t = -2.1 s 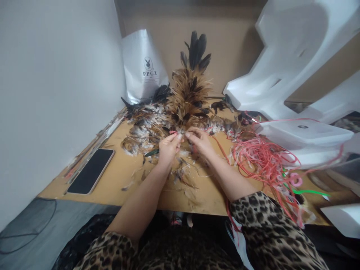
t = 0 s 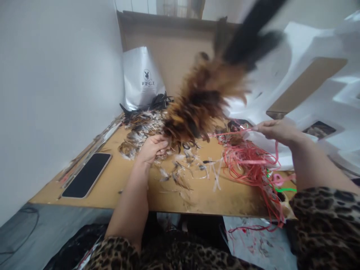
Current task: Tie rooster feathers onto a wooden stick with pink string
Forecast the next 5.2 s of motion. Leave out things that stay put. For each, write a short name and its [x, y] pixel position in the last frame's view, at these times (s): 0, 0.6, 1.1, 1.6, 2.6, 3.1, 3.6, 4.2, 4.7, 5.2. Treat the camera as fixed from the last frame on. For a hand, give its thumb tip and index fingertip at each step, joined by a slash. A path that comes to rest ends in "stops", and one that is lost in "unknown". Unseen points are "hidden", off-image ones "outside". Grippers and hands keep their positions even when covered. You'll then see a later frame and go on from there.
brown and black feather duster on a wooden stick: [209, 89] [196, 96] [194, 103] [194, 100] [193, 99] [199, 101] [197, 99] [185, 98] [184, 102] [183, 104]
pink string: [242, 132] [216, 153] [216, 153] [216, 153] [216, 153] [216, 153] [216, 153] [189, 142] [215, 150] [215, 150]
left hand: [170, 143]/[169, 143] [179, 141]/[176, 141] [181, 142]/[178, 139] [182, 142]/[179, 138] [181, 139]/[182, 143] [184, 144]/[184, 147] [182, 142]/[181, 145] [179, 141]/[178, 142] stops
right hand: [252, 129]/[252, 133] [179, 141]/[177, 144] [179, 140]/[181, 145] [181, 139]/[185, 144] [181, 139]/[183, 144] [183, 140]/[183, 145] [180, 138]/[181, 145] [194, 134]/[193, 137] [232, 144]/[236, 145] [226, 137]/[227, 139]

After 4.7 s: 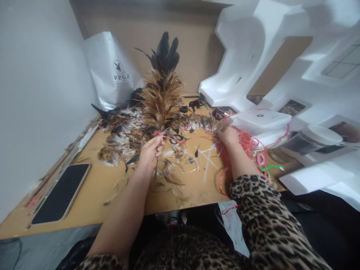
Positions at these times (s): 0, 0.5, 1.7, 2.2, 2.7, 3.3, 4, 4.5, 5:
brown and black feather duster on a wooden stick: [162, 94] [162, 97] [157, 97] [155, 97] [151, 94] [159, 89] [170, 87] stops
small tuft of brown feathers: hidden [213, 117] [193, 120] [184, 117] [160, 128] [160, 127] [163, 125] hidden hidden
right hand: [218, 132]/[222, 133] [212, 126]/[213, 128] [193, 127]/[193, 127] [185, 125]/[185, 122] [163, 137]/[162, 135] [160, 137]/[159, 137] [161, 133]/[166, 135] [162, 133]/[164, 133] [159, 134]/[163, 133]

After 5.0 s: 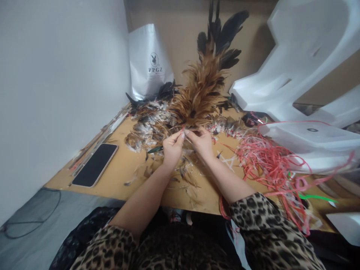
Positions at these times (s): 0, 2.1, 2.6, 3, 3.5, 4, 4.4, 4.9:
brown and black feather duster on a wooden stick: [204, 83] [206, 90] [206, 91] [194, 91] [190, 87] [215, 93] [231, 100] [235, 120]
pink string: [228, 148] [228, 148] [228, 148] [222, 152] [220, 150] [226, 156] [229, 160] [227, 121]
left hand: [186, 134]/[186, 129] [187, 131]/[190, 136] [189, 134]/[192, 141] [183, 129]/[184, 139] [182, 130]/[182, 138] [183, 134]/[185, 135] [183, 137]/[185, 141] [176, 135]/[173, 146]

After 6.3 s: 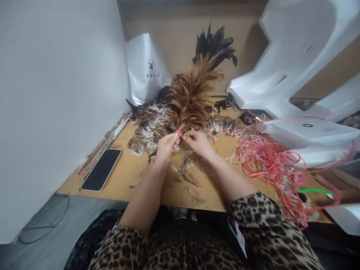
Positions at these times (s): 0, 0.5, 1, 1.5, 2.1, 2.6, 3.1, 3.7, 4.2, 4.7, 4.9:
brown and black feather duster on a wooden stick: [195, 87] [201, 95] [194, 96] [190, 96] [202, 95] [204, 94] [200, 93] [200, 98] [211, 110] [236, 113] [228, 124]
pink string: [211, 149] [217, 150] [230, 154] [230, 154] [230, 154] [230, 154] [230, 154] [218, 155] [224, 145] [229, 151] [207, 121]
small tuft of brown feathers: hidden hidden [216, 126] [213, 125] [191, 127] [192, 127] hidden hidden hidden hidden hidden
left hand: [179, 134]/[179, 139] [181, 135]/[181, 143] [182, 135]/[182, 142] [180, 134]/[181, 140] [181, 135]/[186, 141] [187, 137]/[188, 141] [183, 135]/[184, 142] [180, 136]/[183, 141] [184, 141]/[187, 140] [195, 147]/[197, 140] [189, 145]/[193, 140]
right hand: [183, 137]/[183, 140] [186, 138]/[188, 144] [214, 136]/[212, 136] [210, 136]/[212, 138] [185, 135]/[188, 136] [186, 135]/[188, 135] [192, 132]/[194, 134] [184, 139]/[186, 145] [189, 140]/[191, 143] [192, 129]/[193, 128] [209, 120]/[210, 120]

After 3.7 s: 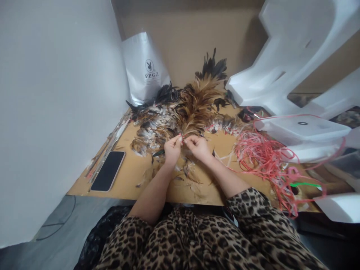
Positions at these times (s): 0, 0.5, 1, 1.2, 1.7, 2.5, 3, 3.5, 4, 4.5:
brown and black feather duster on a wooden stick: [200, 100] [211, 112] [235, 115] [227, 125] [231, 91] [199, 97] [201, 99] [212, 94] [202, 88] [197, 89]
pink string: [218, 156] [223, 147] [228, 152] [207, 124] [212, 134] [223, 155] [223, 155] [223, 155] [223, 155] [226, 147]
left hand: [182, 138]/[185, 142] [185, 142]/[188, 140] [196, 148]/[198, 140] [190, 146]/[193, 141] [177, 142]/[178, 143] [180, 137]/[179, 136] [178, 138]/[179, 134] [186, 141]/[187, 134] [187, 138]/[189, 137] [185, 137]/[186, 139]
right hand: [185, 141]/[187, 146] [190, 141]/[192, 144] [192, 131]/[193, 129] [208, 122]/[210, 121] unknown

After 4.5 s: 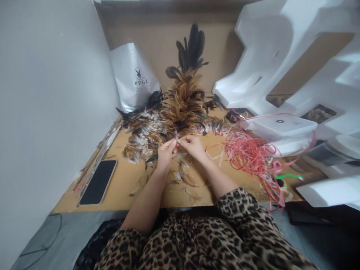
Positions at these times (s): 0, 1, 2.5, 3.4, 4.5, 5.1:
brown and black feather duster on a wooden stick: [184, 94] [170, 100] [181, 100] [183, 98] [198, 101] [204, 91]
small tuft of brown feathers: hidden [204, 122] [180, 134] [181, 132] hidden hidden
left hand: [177, 141]/[178, 142] [174, 140]/[174, 141] [174, 140]/[178, 145] [176, 141]/[178, 140] [175, 142]/[175, 135] [180, 144]/[181, 137]
right hand: [177, 140]/[178, 144] [203, 129]/[204, 130] [180, 139]/[182, 141] [177, 141]/[182, 143] [177, 139]/[177, 143] [181, 137]/[181, 140]

